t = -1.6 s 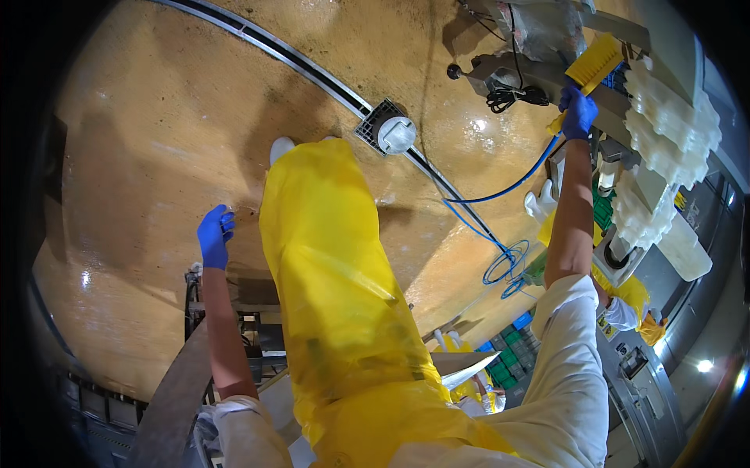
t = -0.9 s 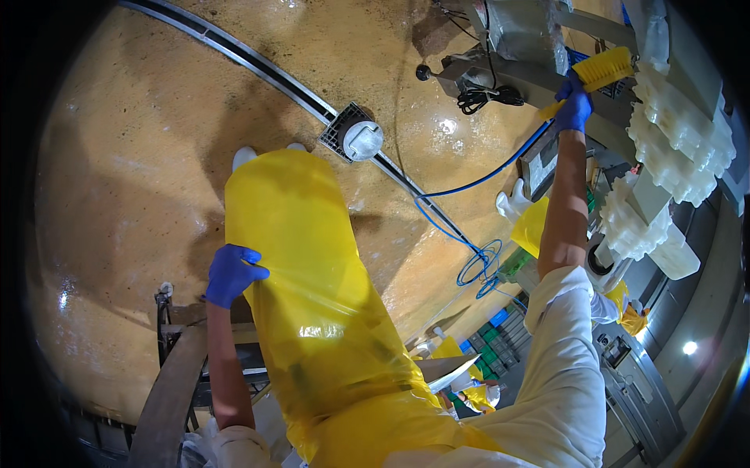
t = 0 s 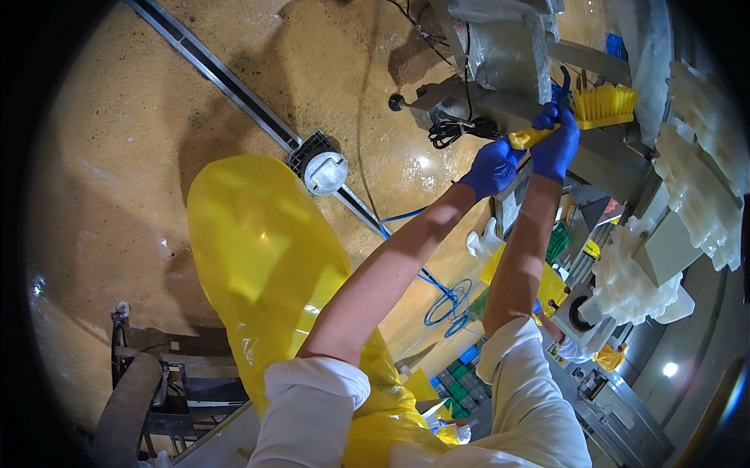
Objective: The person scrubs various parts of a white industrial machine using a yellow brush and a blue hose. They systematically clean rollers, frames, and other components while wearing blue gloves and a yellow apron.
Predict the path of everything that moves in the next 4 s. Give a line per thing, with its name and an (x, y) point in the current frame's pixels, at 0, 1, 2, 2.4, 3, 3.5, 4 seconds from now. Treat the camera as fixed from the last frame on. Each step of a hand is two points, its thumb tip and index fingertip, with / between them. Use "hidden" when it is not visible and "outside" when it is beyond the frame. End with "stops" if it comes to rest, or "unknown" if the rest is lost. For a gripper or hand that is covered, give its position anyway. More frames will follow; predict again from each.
yellow scrub brush: (592, 113) (552, 136) (531, 40) (500, 68) (475, 59) (492, 81) (472, 79)
blue water hose: (410, 214) (483, 234) (463, 165) (437, 177) (416, 183) (410, 192) (406, 203)
left hand: (523, 155)/(519, 144) (522, 142)/(520, 141) (505, 61)/(505, 67) (477, 70)/(478, 74) (432, 72)/(437, 77) (438, 88)/(440, 95) (433, 97)/(436, 103)
right hand: (565, 104)/(561, 100) (524, 160)/(519, 158) (532, 58)/(527, 58) (500, 84)/(505, 78) (470, 73)/(478, 69) (489, 101)/(501, 93) (473, 89)/(482, 84)

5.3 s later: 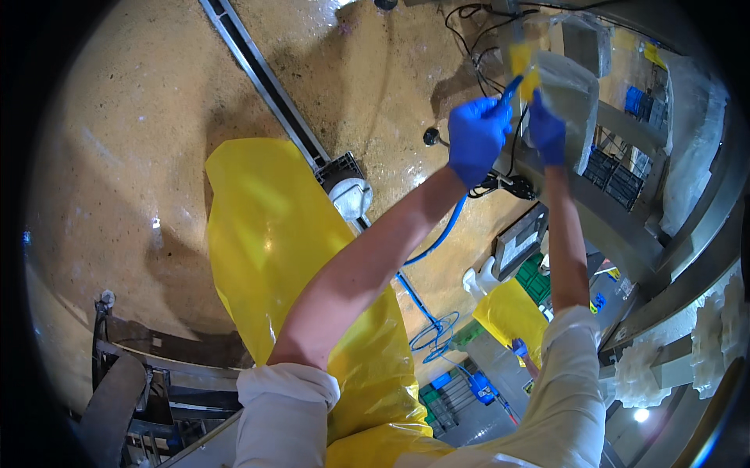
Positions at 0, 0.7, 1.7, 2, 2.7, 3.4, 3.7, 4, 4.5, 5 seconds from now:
yellow scrub brush: (526, 77) (521, 31) (486, 72) (510, 56) (530, 60) (533, 35) (529, 36) (535, 31) (520, 34) (476, 26)
blue water hose: (446, 232) (443, 213) (421, 229) (413, 221) (416, 222) (438, 204) (444, 207) (444, 206) (440, 206) (422, 202)
left hand: (506, 108)/(510, 115) (489, 72)/(487, 76) (481, 81)/(481, 85) (463, 75)/(463, 80) (475, 80)/(475, 85) (505, 71)/(505, 78) (510, 69)/(510, 75) (512, 68)/(510, 73) (486, 61)/(484, 65) (453, 60)/(452, 66)
right hand: (530, 107)/(533, 91) (519, 41)/(524, 36) (498, 84)/(498, 79) (513, 80)/(516, 64) (532, 72)/(532, 69) (539, 47)/(534, 44) (539, 39)/(533, 41) (536, 42)/(532, 45) (524, 45)/(527, 43) (491, 51)/(494, 44)

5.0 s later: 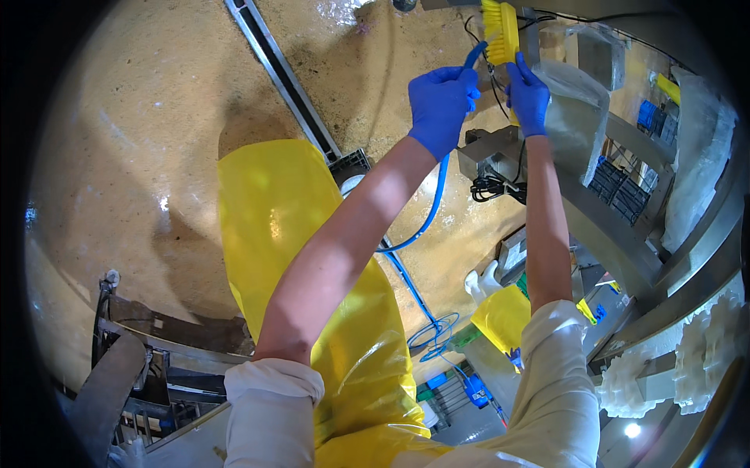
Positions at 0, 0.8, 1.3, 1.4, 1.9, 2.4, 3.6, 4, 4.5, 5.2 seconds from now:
yellow scrub brush: (503, 41) outside (415, 49) (467, 57) (499, 13) (574, 27) (683, 88) hidden (553, 75) (503, 269)
blue water hose: (435, 208) (408, 189) (387, 181) (389, 190) (398, 192) (433, 233) (557, 298) (547, 271) (628, 109) (479, 379)
left hand: (477, 75)/(476, 80) (415, 38)/(416, 43) (390, 39)/(393, 45) (397, 47)/(400, 52) (433, 59)/(433, 65) (505, 85)/(503, 89) (719, 160)/(717, 159) (698, 143)/(689, 131) (608, 139)/(598, 128) (596, 253)/(589, 240)
right hand: (516, 67)/(519, 59) (456, 19)/(456, 22) (429, 63)/(429, 64) (465, 68)/(472, 72) (492, 31)/(496, 43) (553, 64)/(559, 65) (663, 103)/(658, 99) (685, 107)/(678, 111) (556, 137)/(548, 131) (492, 293)/(483, 288)

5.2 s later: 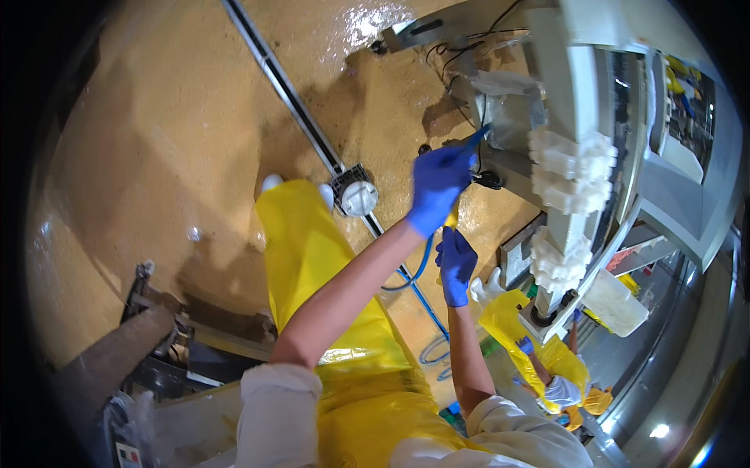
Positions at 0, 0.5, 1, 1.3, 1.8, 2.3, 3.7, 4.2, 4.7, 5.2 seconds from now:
yellow scrub brush: (452, 215) (469, 210) (475, 210) (474, 204) (461, 218) (450, 224) (471, 142) (464, 144) (451, 138) (460, 146)
blue water hose: (422, 264) (408, 238) (420, 234) (403, 238) (404, 242) (402, 250) (394, 253) (389, 245) (383, 238) (389, 245)
left hand: (473, 158)/(475, 156) (534, 143)/(532, 149) (540, 138)/(541, 143) (530, 137)/(532, 142) (523, 164)/(521, 169) (498, 174)/(499, 183) (427, 176)/(428, 183) (424, 162)/(425, 169) (408, 151)/(408, 161) (415, 160)/(416, 166)
right hand: (446, 232)/(442, 234) (467, 256)/(461, 262) (469, 261)/(465, 258) (470, 254)/(462, 260) (460, 256)/(452, 261) (449, 261)/(443, 265) (469, 151)/(472, 150) (470, 155)/(474, 156) (452, 142)/(457, 139) (453, 138)/(456, 140)

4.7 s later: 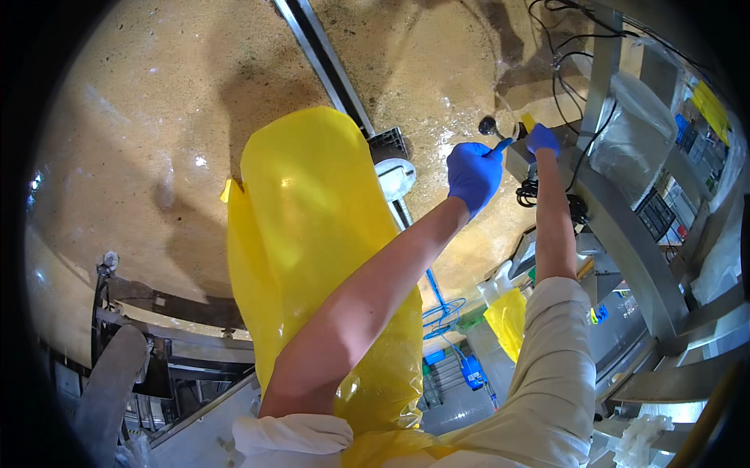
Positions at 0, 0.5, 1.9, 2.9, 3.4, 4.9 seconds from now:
yellow scrub brush: (529, 123) (537, 137) (512, 125) (583, 67) (679, 164) (579, 406)
blue water hose: (434, 284) (440, 293) (438, 278) (493, 273) (558, 428) outside
left hand: (501, 153)/(496, 168) (504, 167)/(502, 176) (505, 138)/(505, 146) (613, 135)/(605, 131) (690, 324)/(682, 317) (613, 445)/(610, 437)
right hand: (530, 130)/(535, 127) (532, 125)/(533, 128) (519, 118)/(518, 123) (598, 84)/(589, 84) (662, 193)/(643, 187) (566, 422)/(569, 401)

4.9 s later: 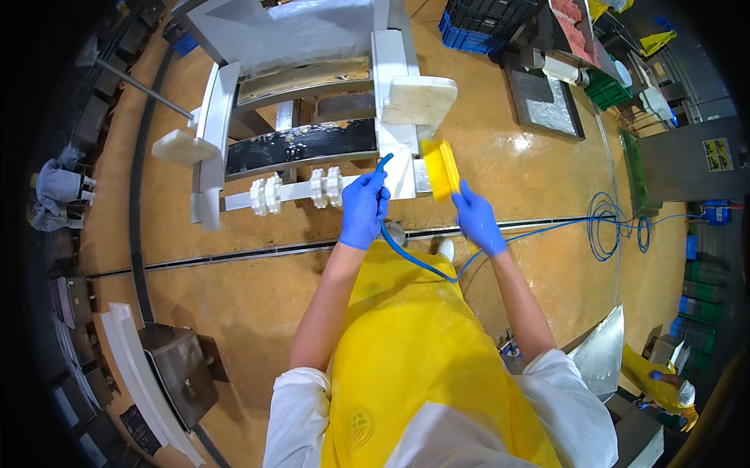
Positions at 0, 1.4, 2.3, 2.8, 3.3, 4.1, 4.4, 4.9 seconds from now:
yellow scrub brush: (443, 174) (438, 141) (447, 151) (441, 138) (425, 134) (397, 54) (376, 85) (440, 108)
blue water hose: (410, 257) (476, 241) (494, 212) (498, 203) (504, 184) (518, 176) (493, 174) (517, 166)
left hand: (382, 175)/(388, 175) (419, 175)/(422, 175) (432, 161)/(435, 159) (434, 172)/(437, 172) (448, 151)/(449, 154) (453, 171)/(450, 170) (426, 185)/(423, 184) (460, 167)/(463, 166)
right hand: (453, 188)/(457, 176) (458, 166)/(461, 156) (461, 153)/(451, 154) (459, 148)/(447, 151) (447, 140)/(439, 149) (416, 64)/(410, 67) (399, 85)/(399, 90) (460, 97)/(452, 103)

